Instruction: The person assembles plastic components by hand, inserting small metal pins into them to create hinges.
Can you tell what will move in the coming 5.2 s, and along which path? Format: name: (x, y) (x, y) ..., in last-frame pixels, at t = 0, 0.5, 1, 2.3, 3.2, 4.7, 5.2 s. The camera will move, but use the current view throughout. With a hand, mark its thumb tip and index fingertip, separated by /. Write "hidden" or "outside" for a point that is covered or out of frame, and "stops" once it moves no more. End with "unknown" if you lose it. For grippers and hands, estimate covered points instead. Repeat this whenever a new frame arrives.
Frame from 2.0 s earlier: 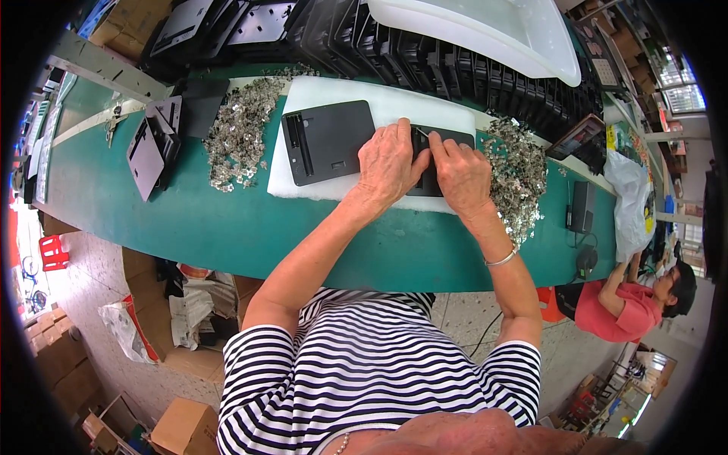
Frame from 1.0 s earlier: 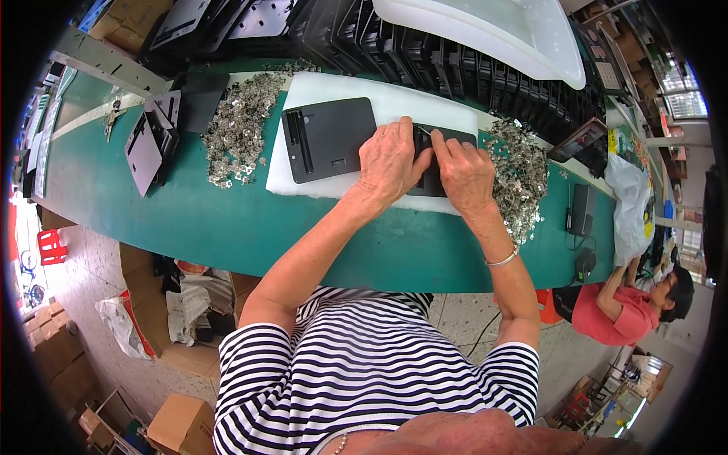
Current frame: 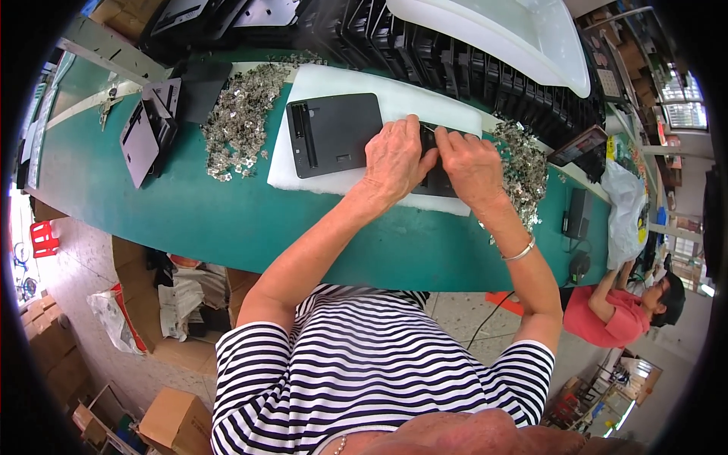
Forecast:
right hand: (447, 149)/(445, 133) (450, 150)/(448, 131) (446, 150)/(447, 145) (441, 145)/(438, 130) (434, 147)/(437, 148) (448, 145)/(449, 138) (443, 144)/(445, 140)

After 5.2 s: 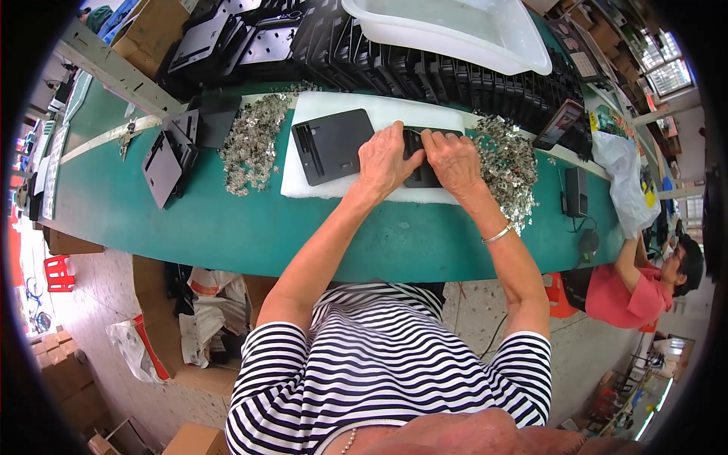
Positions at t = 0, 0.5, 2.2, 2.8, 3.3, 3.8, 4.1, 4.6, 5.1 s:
black plastic hinged plate: (425, 157) (427, 159) (426, 159) (428, 160) (428, 156) (432, 147) (452, 159) (432, 167) (433, 169)
left hand: (419, 154)/(399, 135) (418, 157)/(401, 140) (413, 155)/(399, 129) (404, 156)/(400, 139) (410, 149)/(399, 129) (404, 138)/(394, 110) (405, 133)/(403, 120) (424, 161)/(411, 123) (429, 167)/(420, 130)
right hand: (432, 147)/(433, 143) (431, 150)/(434, 149) (425, 149)/(426, 144) (423, 150)/(426, 148) (430, 139)/(429, 136) (460, 145)/(465, 139) (457, 186)/(452, 175) (469, 182)/(460, 183) (491, 117)/(468, 125)

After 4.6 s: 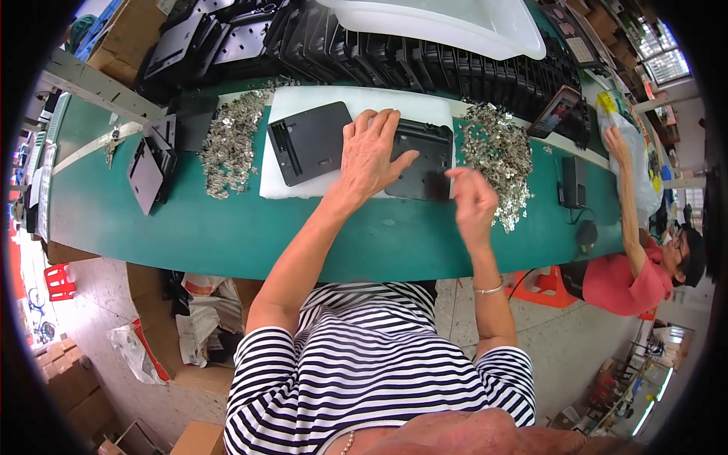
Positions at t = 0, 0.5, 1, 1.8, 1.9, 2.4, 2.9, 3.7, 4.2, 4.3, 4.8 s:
black plastic hinged plate: (419, 160) (420, 162) (422, 162) (421, 162) (421, 162) (421, 161) (424, 165) (425, 147) (411, 146) (412, 149) (410, 159)
thin metal pin tool with white grip: hidden hidden hidden (517, 124) (517, 115) (480, 124) (448, 132) (423, 167) (402, 194) (395, 194) (400, 184)
right hand: (459, 176)/(449, 176) (481, 106)/(457, 114) (472, 105)/(445, 124) (509, 112)/(477, 126) (519, 106)/(482, 119) (469, 125)/(464, 131) (441, 147)/(449, 131) (451, 170)/(455, 151) (419, 176)/(414, 159) (411, 179)/(406, 162) (398, 197)/(410, 160)

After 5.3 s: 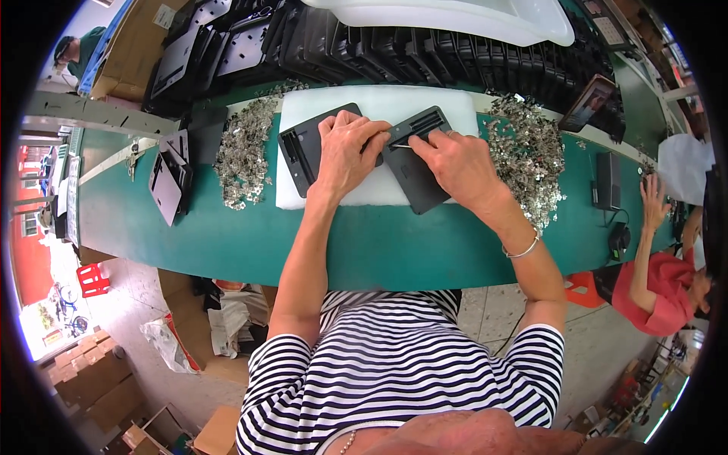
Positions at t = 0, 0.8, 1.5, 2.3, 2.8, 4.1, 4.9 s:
black plastic hinged plate: (425, 159) (426, 161) (429, 163) (429, 165) (427, 166) (446, 134) (435, 153)
left hand: (386, 137)/(387, 129) (391, 133)/(393, 125) (397, 135)/(397, 128) (393, 134)/(396, 128) (394, 135)/(395, 130) (397, 123)/(403, 117) (413, 140)/(401, 106)
right hand: (432, 153)/(430, 148) (430, 151)/(430, 150) (430, 153)/(431, 150) (428, 151)/(429, 152) (425, 160)/(427, 160) (449, 167)/(452, 147) (494, 140)/(488, 134)

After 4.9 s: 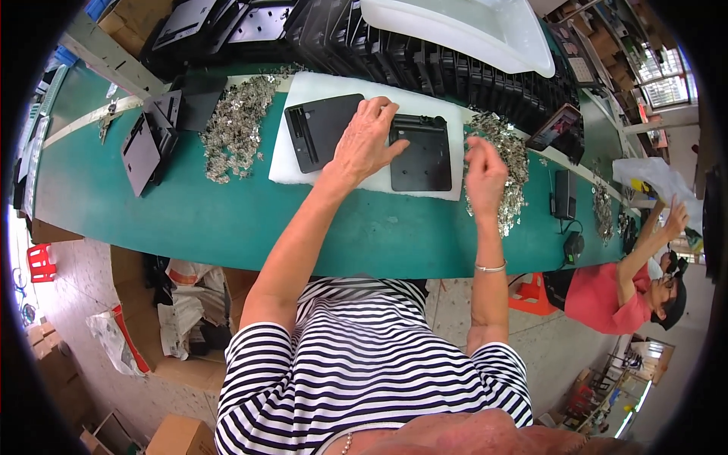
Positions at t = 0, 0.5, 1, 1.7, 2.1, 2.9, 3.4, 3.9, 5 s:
thin metal pin tool with white grip: hidden hidden hidden (467, 99) (475, 101) (490, 105) (463, 102) (453, 87) (438, 94)
left hand: (402, 139)/(397, 107) (421, 159)/(418, 123) (421, 163)/(418, 124) (420, 163)/(417, 124) (420, 162)/(417, 123) (418, 162)/(414, 121) (413, 155)/(405, 118) (413, 154)/(405, 118) (407, 155)/(379, 115)
right hand: (474, 148)/(468, 143) (481, 98)/(462, 105) (470, 99)/(448, 118) (459, 94)/(441, 119) (458, 97)/(442, 122) (499, 97)/(468, 115) (479, 85)/(447, 101) (456, 75)/(430, 99) (451, 77)/(421, 93)

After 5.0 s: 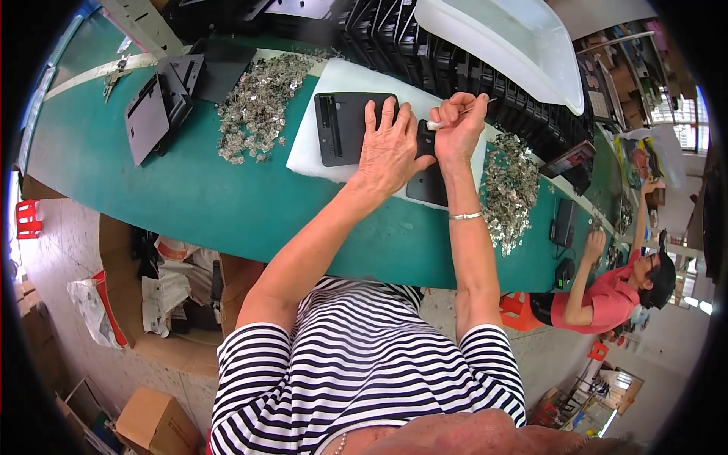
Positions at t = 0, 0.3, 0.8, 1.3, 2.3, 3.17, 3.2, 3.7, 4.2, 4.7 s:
black plastic hinged plate: (440, 166) (440, 166) (441, 167) (440, 169) (433, 157) (438, 152) (438, 152) (443, 152) (443, 153) (464, 154)
black plastic hinged plate: (357, 129) (357, 129) (357, 129) (357, 129) (357, 129) (357, 129) (357, 129) (359, 125) (363, 126) (398, 154)
thin metal pin tool with white grip: (471, 109) (469, 106) hidden hidden hidden (471, 153) (470, 153) (465, 152) (467, 156) hidden
left hand: (427, 162)/(407, 118) (427, 160)/(408, 116) (430, 162)/(410, 116) (428, 161)/(408, 116) (420, 151)/(407, 114) (423, 141)/(409, 109) (423, 139)/(408, 106) (335, 136)/(299, 122) (329, 140)/(309, 132) (351, 150)/(337, 139)
right hand: (488, 95)/(455, 104) (485, 91)/(452, 103) (435, 83)/(420, 109) (467, 96)/(447, 116) (459, 149)/(464, 148) (454, 151)/(469, 127) (456, 150)/(472, 126) (457, 156)/(479, 139) (464, 158)/(480, 144) (444, 164)/(436, 158)

